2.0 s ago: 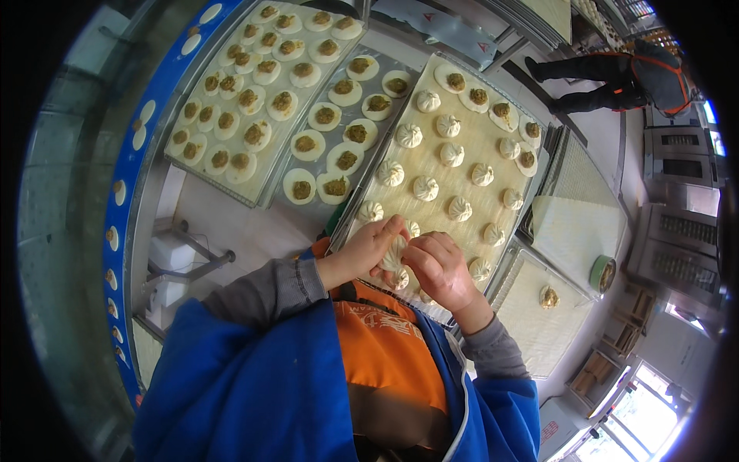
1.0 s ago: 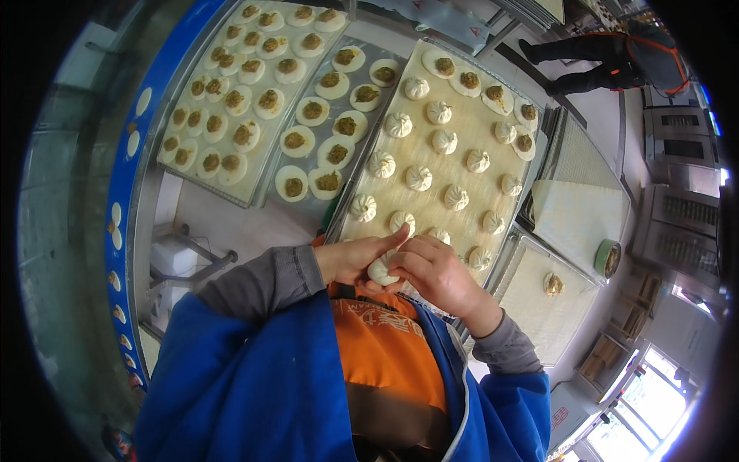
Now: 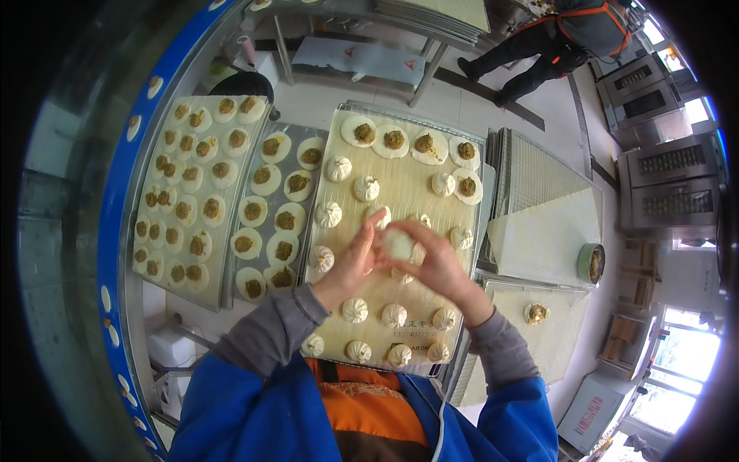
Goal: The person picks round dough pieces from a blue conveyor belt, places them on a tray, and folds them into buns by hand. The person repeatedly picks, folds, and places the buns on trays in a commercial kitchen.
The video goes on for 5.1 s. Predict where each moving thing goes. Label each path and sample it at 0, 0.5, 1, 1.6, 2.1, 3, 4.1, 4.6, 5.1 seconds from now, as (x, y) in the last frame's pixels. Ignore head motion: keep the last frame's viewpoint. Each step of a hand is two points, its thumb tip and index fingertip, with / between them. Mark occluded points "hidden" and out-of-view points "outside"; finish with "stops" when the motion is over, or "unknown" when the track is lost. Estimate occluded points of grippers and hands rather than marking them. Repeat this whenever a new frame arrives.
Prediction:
pleated white bun: (397, 244) (477, 214) (483, 234) (488, 240) (493, 242) (501, 208) (465, 191) stops
pleated white bun: (366, 188) (379, 184) (391, 179) stops
round dough piece with filling: (466, 186) (466, 186) (466, 186) (466, 186) (466, 187) (466, 176) (389, 267) (392, 267) (401, 266)
left hand: (366, 221)/(388, 215) (365, 196)/(380, 192) (386, 193)/(396, 167) (425, 204)/(437, 177) (466, 196)/(449, 169) (468, 182)/(460, 168) (393, 277)/(393, 255) (393, 277)/(392, 257) (403, 284)/(402, 258)
right hand: (394, 263)/(396, 223) (467, 223)/(478, 200) (475, 242)/(485, 221) (476, 249)/(486, 228) (483, 251)/(494, 229) (490, 213)/(500, 194) (411, 262)/(411, 257) (440, 187)/(440, 184) (441, 191)/(442, 188)

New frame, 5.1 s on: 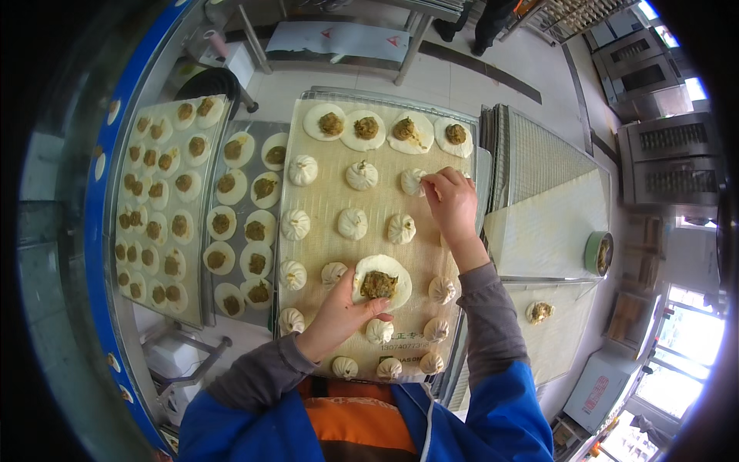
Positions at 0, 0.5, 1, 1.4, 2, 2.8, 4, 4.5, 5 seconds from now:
round dough piece with filling: (381, 283) (385, 285) (395, 293) (401, 290) (398, 303) (377, 340) (323, 373) (311, 382) (303, 384)
left hand: (385, 302)/(383, 269) (387, 297)/(386, 271) (402, 296)/(401, 274) (407, 290)/(405, 274) (401, 305)/(399, 282) (378, 356)/(383, 309) (330, 362)/(333, 344) (318, 368)/(328, 346) (310, 370)/(321, 351)
right hand: (428, 184)/(428, 181) (435, 198)/(435, 193) (417, 293)/(415, 284) (434, 266)/(431, 266) (466, 184)/(468, 182) (396, 328)/(397, 316) (337, 365)/(332, 358) (324, 377)/(320, 366) (314, 383)/(299, 373)

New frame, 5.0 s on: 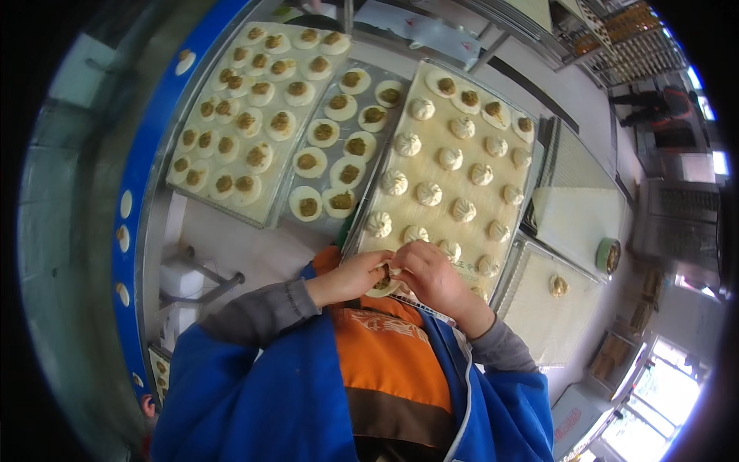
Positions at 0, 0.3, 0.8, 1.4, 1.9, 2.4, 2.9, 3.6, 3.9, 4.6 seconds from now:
round dough piece with filling: (385, 278) (378, 264) (389, 271) (392, 259) (386, 251) (381, 253) (375, 249) (370, 246) (372, 251) (375, 245)
left hand: (385, 273)/(397, 259) (377, 255)/(389, 246) (393, 266)/(405, 246) (387, 256)/(397, 240) (374, 223)/(398, 233) (371, 220)/(391, 232) (367, 220)/(387, 231) (352, 230)/(371, 225) (356, 216)/(378, 233) (359, 220)/(381, 231)
right hand: (399, 276)/(393, 259) (396, 265)/(394, 249) (403, 268)/(404, 255) (399, 259)/(400, 245) (397, 252)/(395, 240) (393, 254)/(388, 240) (388, 253)/(388, 244) (384, 252)/(388, 242) (394, 263)/(398, 252) (382, 256)/(386, 240)

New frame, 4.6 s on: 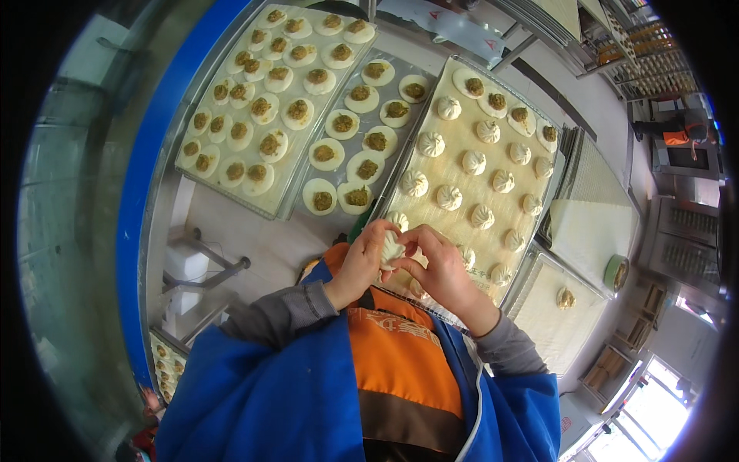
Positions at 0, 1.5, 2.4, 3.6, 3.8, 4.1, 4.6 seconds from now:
round dough piece with filling: (391, 249) (374, 206) (322, 208) (338, 178) (321, 183) (315, 180) (315, 180)
round dough piece with filling: (321, 198) (321, 198) (321, 198) (328, 204) (305, 221) (306, 221) (356, 237)
left hand: (377, 223)/(398, 234) (364, 183)/(378, 198) (309, 192)/(332, 194) (338, 211)/(320, 196) (311, 218)/(308, 208) (307, 221)/(308, 208) (363, 239)/(362, 224)
right hand: (399, 261)/(404, 246) (511, 104)/(509, 105) (341, 216)/(329, 203) (348, 192)/(339, 168) (333, 195)/(322, 172) (331, 203)/(327, 194) (371, 233)/(371, 223)

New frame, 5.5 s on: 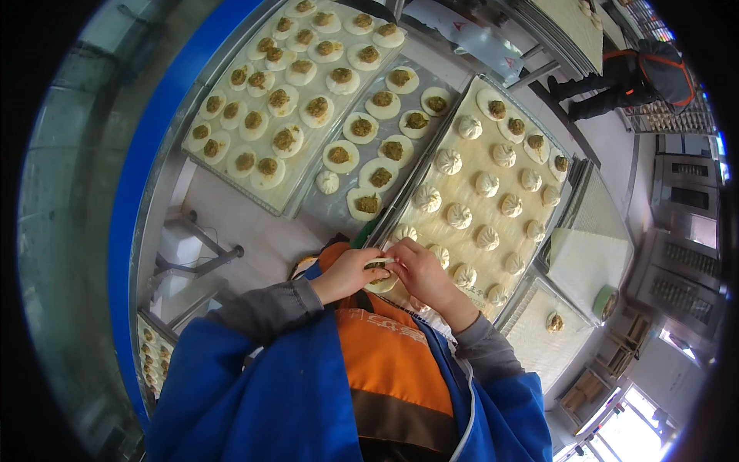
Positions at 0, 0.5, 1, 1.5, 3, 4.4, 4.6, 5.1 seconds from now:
round dough piece with filling: (380, 274) (373, 268) (370, 272) (378, 266) (373, 263) (364, 263) (362, 267) (358, 256)
left hand: (387, 273)/(390, 261) (378, 256)/(388, 246) (376, 270)/(383, 262) (376, 265)/(387, 252) (367, 262)/(381, 243) (357, 232)/(378, 244) (359, 236)/(379, 258) (344, 233)/(368, 242)
right hand: (391, 268)/(391, 257) (389, 260)/(390, 247) (383, 273)/(377, 257) (387, 268)/(384, 254) (381, 266)/(377, 255) (378, 262)/(379, 254) (375, 268)/(373, 258) (367, 265)/(369, 250)

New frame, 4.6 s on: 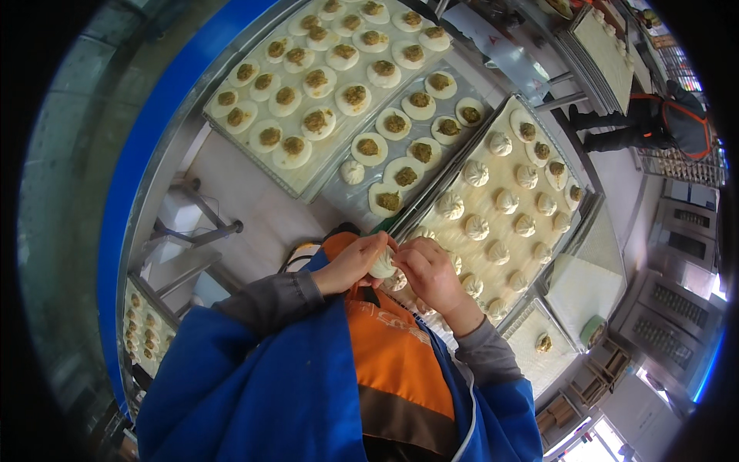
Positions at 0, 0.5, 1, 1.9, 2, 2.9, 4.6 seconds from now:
round dough piece with filling: (382, 263) (378, 252) (353, 248) (347, 231) (347, 230) (348, 229) (381, 201)
round dough piece with filling: (524, 127) (524, 127) (524, 127) (524, 127) (524, 127) (524, 127) (510, 130)
left hand: (385, 233)/(398, 257) (370, 227)/(389, 239) (348, 220)/(370, 240) (339, 207)/(359, 226) (338, 206)/(359, 223) (334, 206)/(363, 214) (504, 132)/(512, 117)
right hand: (395, 266)/(396, 257) (386, 262)/(391, 247) (361, 256)/(361, 246) (405, 199)/(403, 197) (404, 199)/(402, 197) (368, 235)/(360, 205) (506, 263)/(511, 252)

